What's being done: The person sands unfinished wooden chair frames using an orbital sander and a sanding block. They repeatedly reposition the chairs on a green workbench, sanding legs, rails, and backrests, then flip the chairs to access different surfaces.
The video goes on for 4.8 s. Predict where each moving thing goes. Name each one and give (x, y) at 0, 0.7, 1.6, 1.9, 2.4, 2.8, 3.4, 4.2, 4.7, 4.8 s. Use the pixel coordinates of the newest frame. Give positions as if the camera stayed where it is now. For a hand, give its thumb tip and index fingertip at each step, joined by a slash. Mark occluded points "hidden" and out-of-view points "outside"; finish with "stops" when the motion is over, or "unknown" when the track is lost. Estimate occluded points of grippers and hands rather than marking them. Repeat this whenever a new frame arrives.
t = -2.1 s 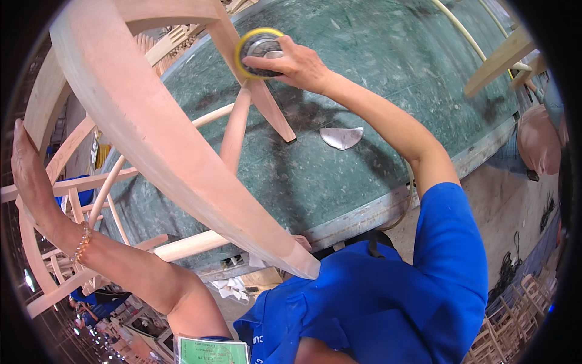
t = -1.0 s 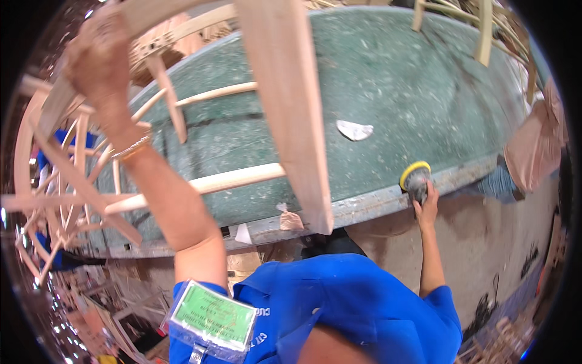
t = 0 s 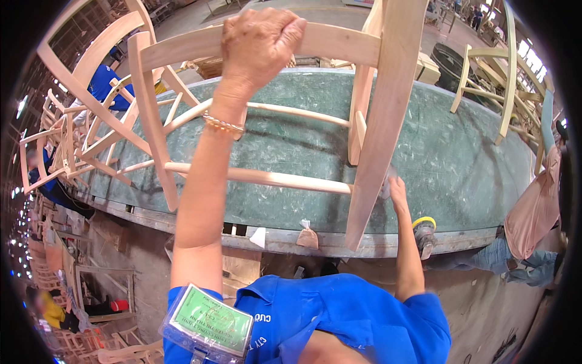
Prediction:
unfinished wooden chair frame: (273, 96) (268, 52) (274, 93) (292, 79) (296, 77) (321, 85) (435, 103) (331, 82) (398, 53) (392, 51)
folded white sandpaper disc: (388, 182) hidden hidden hidden hidden hidden (434, 217) (433, 190) (432, 179) (421, 187)
left hand: (304, 26)/(297, 27) (146, 141)/(130, 134) (231, 211)/(247, 217) (225, 191)/(244, 203) (229, 208)/(247, 216) (326, 259)/(325, 249) (348, 158)/(344, 141) (224, 156)/(228, 139) (352, 142)/(345, 120) (340, 136)/(332, 114)
right hand: (387, 175)/(387, 167) (345, 185)/(384, 158) (403, 130)/(403, 116) (356, 120)/(356, 104) (338, 148)/(335, 136) (298, 241)/(326, 191) (405, 215)/(436, 194) (424, 130)/(426, 128) (418, 171)/(429, 168) (407, 182)/(416, 177)

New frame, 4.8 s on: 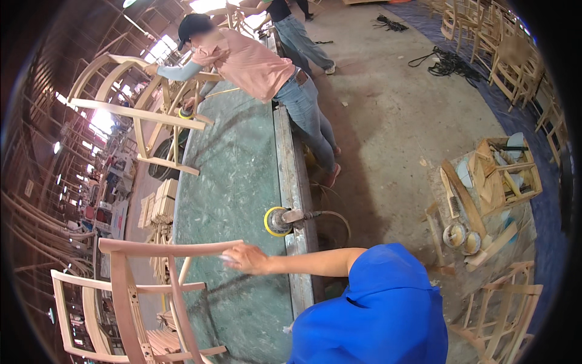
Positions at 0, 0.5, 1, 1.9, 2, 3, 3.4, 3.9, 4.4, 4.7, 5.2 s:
unfinished wooden chair frame: (129, 300) (154, 305) (175, 306) (150, 292) (145, 285) (137, 284) (131, 288) (136, 281) (146, 275) (139, 271) (141, 263)
folded white sandpaper disc: (226, 258) (239, 307) (250, 242) hidden hidden hidden hidden hidden hidden hidden hidden
left hand: (188, 340)/(179, 336) (203, 328)/(187, 326) (188, 338)/(182, 345) (158, 334)/(159, 339) (154, 329)/(156, 335) (137, 319)/(135, 328) (140, 319)/(125, 337) (137, 322)/(132, 339) (133, 327)/(131, 339) stops
right hand: (224, 271)/(223, 257) (249, 322)/(221, 301) (243, 254)/(228, 239) (185, 194)/(185, 182) (185, 194)/(181, 176) (177, 253)/(165, 251) (178, 239)/(166, 236) (182, 239)/(170, 235) (181, 261)/(167, 258) (175, 246)/(164, 246) (170, 251)/(160, 248)

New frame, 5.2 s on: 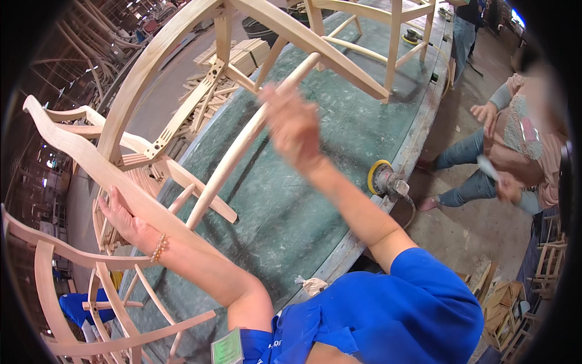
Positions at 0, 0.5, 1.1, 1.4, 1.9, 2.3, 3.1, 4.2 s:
unfinished wooden chair frame: (182, 109) (169, 116) (163, 122) (173, 132) (172, 149) (171, 152) (209, 142) (247, 155)
folded white sandpaper disc: hidden hidden (384, 68) (377, 71) (383, 75) (381, 76) (310, 254) hidden
left hand: (112, 190)/(101, 198) (112, 195)/(100, 203) (134, 221)/(112, 236) (151, 236)/(129, 243) (161, 261)/(165, 247) (244, 265)/(217, 268) (324, 264)/(282, 261) (175, 194)/(172, 184)
right hand: (260, 129)/(248, 115) (272, 134)/(260, 115) (374, 70)/(374, 58) (376, 73)/(372, 60) (382, 80)/(380, 66) (375, 81)/(378, 67) (296, 277)/(292, 246) (328, 266)/(331, 240)

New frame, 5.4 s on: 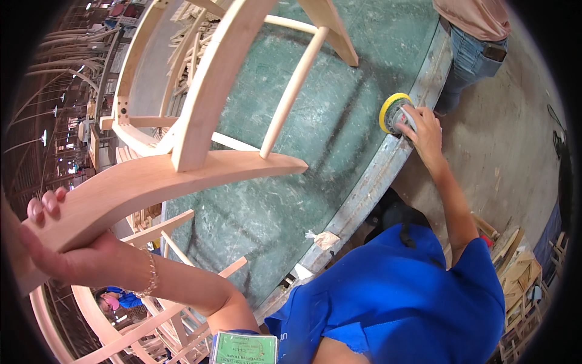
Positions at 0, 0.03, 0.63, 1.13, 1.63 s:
unfinished wooden chair frame: (177, 150) (177, 148) (183, 146) (184, 142) (185, 139)
orbital sander with yellow pad: (398, 115) (399, 114) (391, 115) (241, 139) (242, 130)
folded white sandpaper disc: (408, 118) (409, 118) (413, 110) (269, 107) (261, 103)
left hand: (23, 229)/(34, 212) (25, 228)/(34, 215) (23, 222)/(32, 217) (22, 213)/(30, 216) (21, 209)/(32, 205)
right hand: (398, 126)/(405, 103) (400, 126)/(409, 104) (394, 122)/(403, 96) (251, 146)/(255, 99) (241, 130)/(244, 94)

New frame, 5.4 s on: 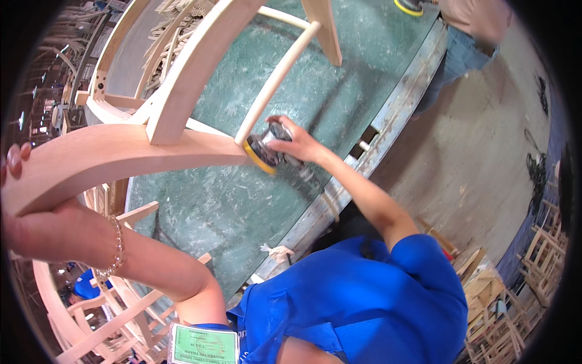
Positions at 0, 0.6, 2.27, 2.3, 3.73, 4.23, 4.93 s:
unfinished wooden chair frame: (164, 118) (203, 43) (134, 290) (134, 290) (111, 232) (108, 221) (102, 216)
orbital sander with yellow pad: (267, 147) (313, 193) stops
folded white sandpaper disc: (286, 130) (329, 154) (231, 143) (200, 182) hidden (123, 186) (114, 188)
right hand: (269, 143)/(267, 119) (331, 185)/(313, 153) (232, 167)/(213, 137) (214, 198)/(192, 169) (69, 156)/(80, 134) (134, 192)/(117, 184) (129, 201)/(113, 197)

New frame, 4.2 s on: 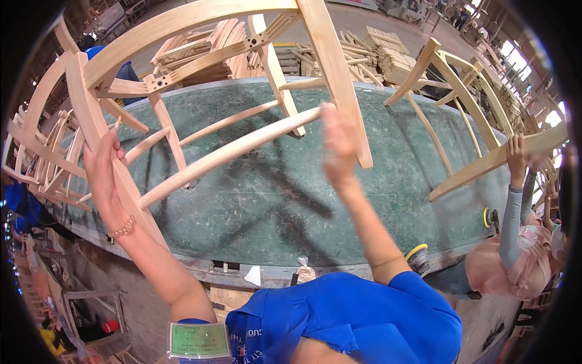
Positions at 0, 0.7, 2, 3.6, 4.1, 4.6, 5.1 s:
unfinished wooden chair frame: (209, 82) (211, 70) (209, 74) (213, 70) (216, 108) (220, 143) (231, 72)
folded white sandpaper disc: (326, 112) (319, 99) (255, 113) (324, 89) (329, 212) (341, 222) (341, 222)
small tied bag of beige filler: (305, 273) (305, 273) (305, 273) (305, 273) (305, 273) (288, 242) hidden
left hand: (112, 128)/(108, 128) (113, 119)/(110, 120) (113, 116)/(110, 118) (120, 107)/(117, 109) unknown
right hand: (325, 128)/(327, 105) (309, 122)/(308, 100) (259, 144)/(249, 123) (297, 106)/(294, 88) (312, 230)/(309, 216) (293, 241)/(294, 233) (299, 68)/(285, 74)

